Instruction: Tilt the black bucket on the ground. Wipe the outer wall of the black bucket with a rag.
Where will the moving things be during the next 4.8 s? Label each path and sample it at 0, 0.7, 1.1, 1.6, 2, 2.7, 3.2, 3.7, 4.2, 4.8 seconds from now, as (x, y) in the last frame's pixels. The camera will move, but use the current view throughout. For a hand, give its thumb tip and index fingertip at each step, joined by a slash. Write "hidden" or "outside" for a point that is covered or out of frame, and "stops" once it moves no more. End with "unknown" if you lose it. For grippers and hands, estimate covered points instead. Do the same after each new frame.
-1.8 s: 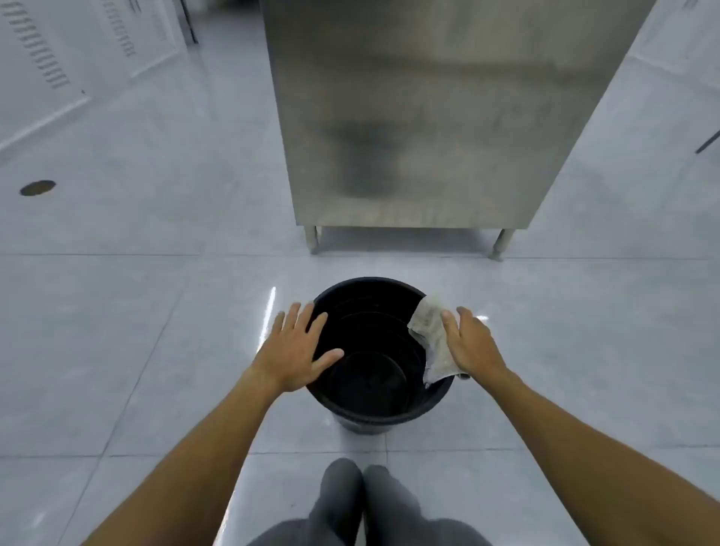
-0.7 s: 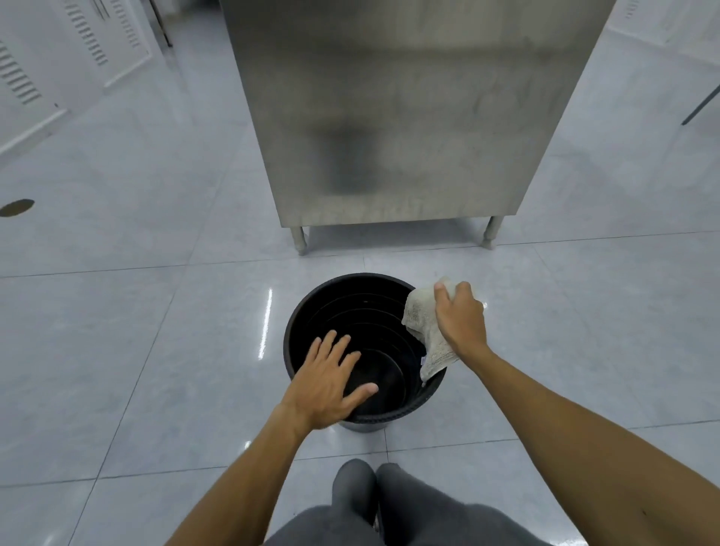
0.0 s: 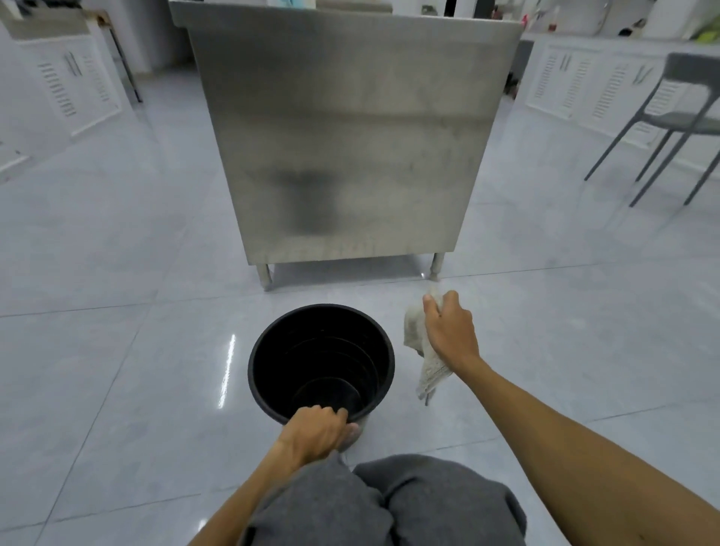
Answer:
black bucket: (322, 367) (345, 396) (343, 408) (343, 408) (338, 411) (334, 408) (336, 410) (338, 404) (332, 416) (338, 412)
light grey rag: (425, 347) (423, 368) (398, 365) (419, 378) (374, 394) (379, 381) (364, 369) (360, 381) (370, 380) (355, 371)
left hand: (356, 421)/(340, 416) (299, 355)/(296, 389) (284, 369)/(294, 401) (282, 369)/(296, 398) (283, 370)/(298, 396) (287, 362)/(296, 386) (288, 361)/(294, 383) (291, 350)/(295, 374) (309, 395)/(299, 352) (312, 453)/(298, 362)
right hand: (430, 296)/(436, 313) (425, 319)/(433, 332) (407, 319)/(415, 333) (420, 337)/(420, 349) (360, 364)/(362, 368) (358, 367)/(355, 352) (330, 345)/(331, 339) (325, 374)/(330, 352) (332, 357)/(336, 346) (324, 349)/(325, 346)

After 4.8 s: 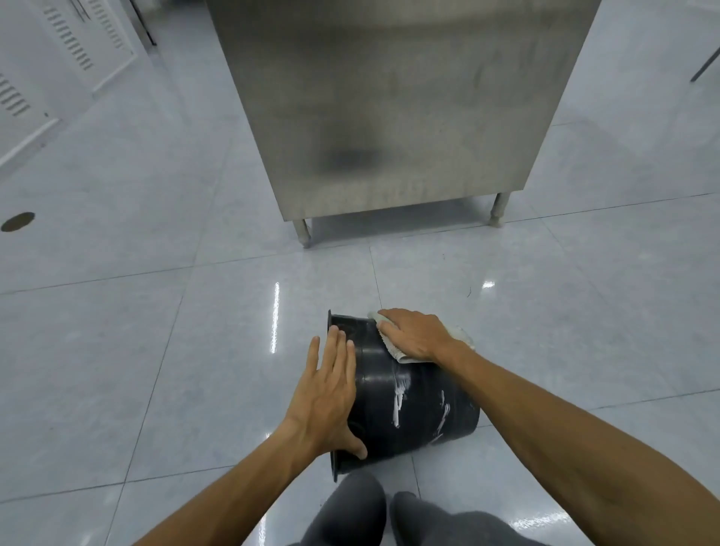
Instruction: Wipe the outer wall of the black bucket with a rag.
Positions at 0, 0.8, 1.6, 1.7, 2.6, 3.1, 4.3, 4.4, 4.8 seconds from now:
black bucket: (399, 392) (389, 390) (396, 378) (393, 381) (375, 397) (377, 397) (382, 401) (381, 403) (388, 392)
light grey rag: (414, 343) (407, 347) (424, 341) (418, 344) (417, 380) (419, 373) (408, 361) (405, 357) (403, 342)
left hand: (374, 442)/(350, 339) (361, 430)/(349, 326) (352, 426)/(354, 326) (355, 420)/(356, 320) (349, 431)/(353, 326) (352, 426)/(352, 316) (354, 433)/(354, 325) (360, 429)/(354, 323) (354, 448)/(352, 339)
right hand: (378, 319)/(377, 314) (364, 331)/(357, 312) (390, 305)/(390, 299) (395, 304)/(393, 304) (374, 373)/(380, 338) (380, 367)/(385, 334) (374, 327)/(373, 312) (370, 316)/(368, 312) (376, 312)/(374, 328)

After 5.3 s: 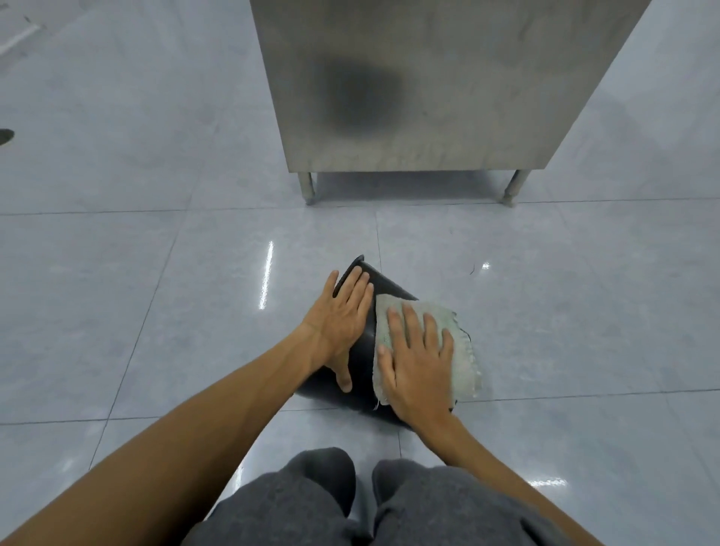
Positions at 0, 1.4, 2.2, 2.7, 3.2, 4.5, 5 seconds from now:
black bucket: (380, 349) (381, 361) (379, 366) (379, 360) (380, 366) (386, 347) (383, 340)
light grey rag: (424, 349) (411, 322) (421, 329) (416, 356) (400, 318) (421, 309) (417, 339)
left hand: (356, 384)/(367, 279) (350, 401)/(359, 294) (351, 409)/(353, 300) (356, 400)/(360, 293) (351, 418)/(348, 307) (339, 384)/(366, 279) (339, 376)/(367, 276)
right hand: (386, 343)/(396, 310) (381, 291)/(383, 280) (392, 297)/(402, 299) (378, 347)/(383, 313) (368, 287)/(368, 290) (387, 274)/(397, 278) (378, 328)/(395, 302)

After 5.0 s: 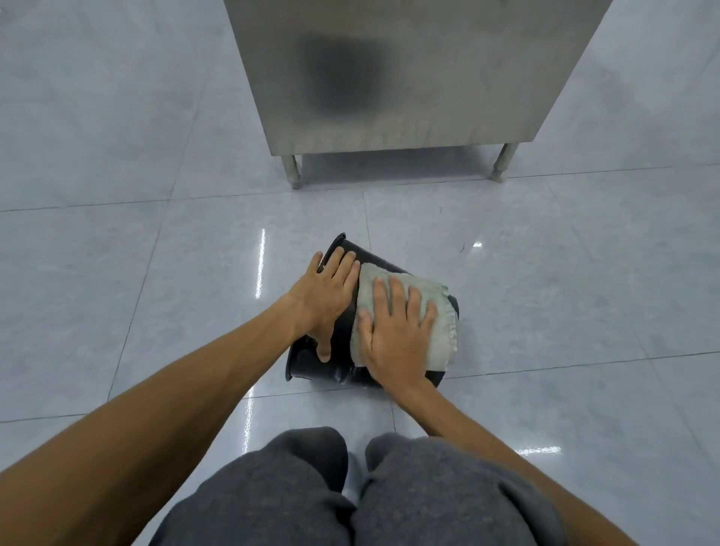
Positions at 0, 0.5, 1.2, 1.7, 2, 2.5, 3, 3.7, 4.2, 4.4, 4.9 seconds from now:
black bucket: (371, 321) (370, 330) (370, 334) (366, 331) (372, 336) (372, 329) (374, 340) (367, 339) (363, 329) (361, 333) (360, 338)
light grey rag: (405, 319) (404, 296) (402, 293) (402, 329) (404, 299) (412, 309) (404, 305) (387, 294) (404, 330) (412, 327) (413, 308)
left hand: (329, 359)/(353, 257) (328, 367)/(347, 263) (325, 376)/(344, 271) (323, 380)/(341, 275) (327, 384)/(342, 279) (335, 369)/(349, 264) (337, 366)/(352, 272) (330, 387)/(339, 282) (333, 368)/(342, 263) (333, 370)/(343, 267) (330, 376)/(337, 270)
right hand: (365, 309)/(382, 283) (368, 273)/(371, 253) (362, 260)/(358, 249) (356, 322)/(364, 291) (365, 267)/(364, 257) (370, 287)/(376, 269) (389, 267)/(388, 285) (369, 263)/(370, 282) (358, 326)/(370, 290) (371, 321)/(382, 289) (378, 271)/(387, 283)

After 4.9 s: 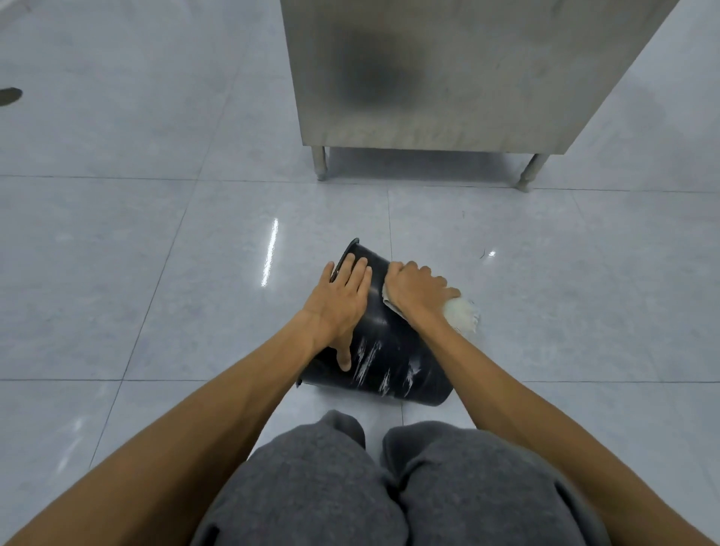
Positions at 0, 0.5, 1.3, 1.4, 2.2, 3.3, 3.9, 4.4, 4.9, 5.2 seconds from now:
black bucket: (382, 332) (383, 324) (398, 334) (395, 339) (395, 335) (390, 332) (392, 337) (395, 327) (396, 317) (384, 320)
light grey rag: (434, 308) (428, 329) (417, 286) (415, 289) (454, 321) (445, 318) (441, 308) (445, 328) (442, 296) (440, 313)
left hand: (350, 366)/(366, 263) (355, 359)/(370, 258) (362, 385)/(376, 282) (361, 387)/(373, 282) (368, 366)/(375, 266) (369, 356)/(373, 259) (373, 368)/(369, 265) (378, 346)/(380, 259) (371, 365)/(371, 264) (346, 368)/(364, 265)
right hand: (404, 269)/(410, 281) (392, 318)/(404, 287) (395, 270)/(396, 282) (396, 272)/(397, 286) (431, 294)/(431, 282) (418, 292)/(423, 272) (414, 280)/(413, 273) (416, 313)/(425, 289) (414, 261)/(410, 255) (414, 290)/(416, 273)

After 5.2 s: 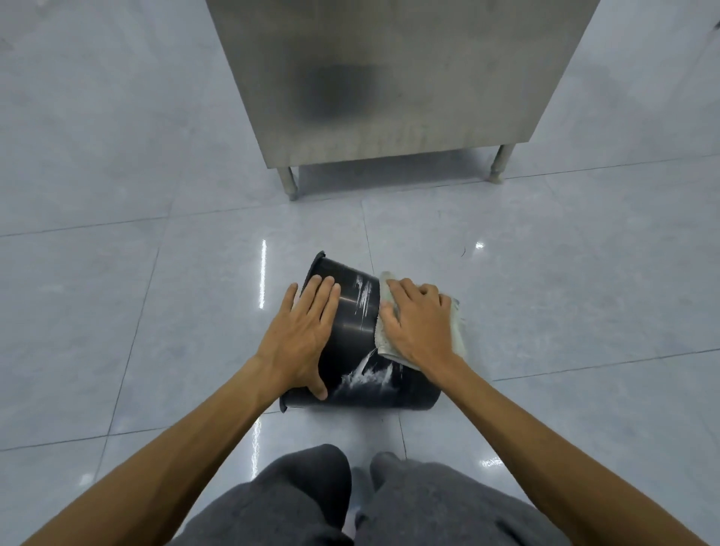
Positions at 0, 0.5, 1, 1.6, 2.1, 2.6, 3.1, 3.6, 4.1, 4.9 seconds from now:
black bucket: (363, 338) (352, 351) (349, 356) (342, 360) (342, 360) (341, 362) (342, 360) (340, 365) (343, 361) (345, 360)
light grey rag: (421, 322) (413, 356) (401, 335) (405, 362) (401, 373) (396, 352) (395, 335) (398, 358) (400, 360) (400, 367)
left hand: (331, 394)/(335, 284) (358, 333)/(337, 279) (356, 357)/(325, 292) (348, 371)/(319, 299) (345, 378)/(317, 301) (348, 376)/(316, 300) (348, 375)/(315, 299) (342, 391)/(314, 303) (346, 376)/(320, 295) (347, 372)/(321, 293)
right hand: (390, 302)/(392, 283) (381, 357)/(385, 321) (361, 317)/(364, 287) (364, 361)/(362, 322) (366, 381)/(357, 341) (357, 349)/(351, 313) (357, 312)/(353, 288) (365, 354)/(355, 316) (370, 361)/(358, 324) (382, 373)/(359, 340)

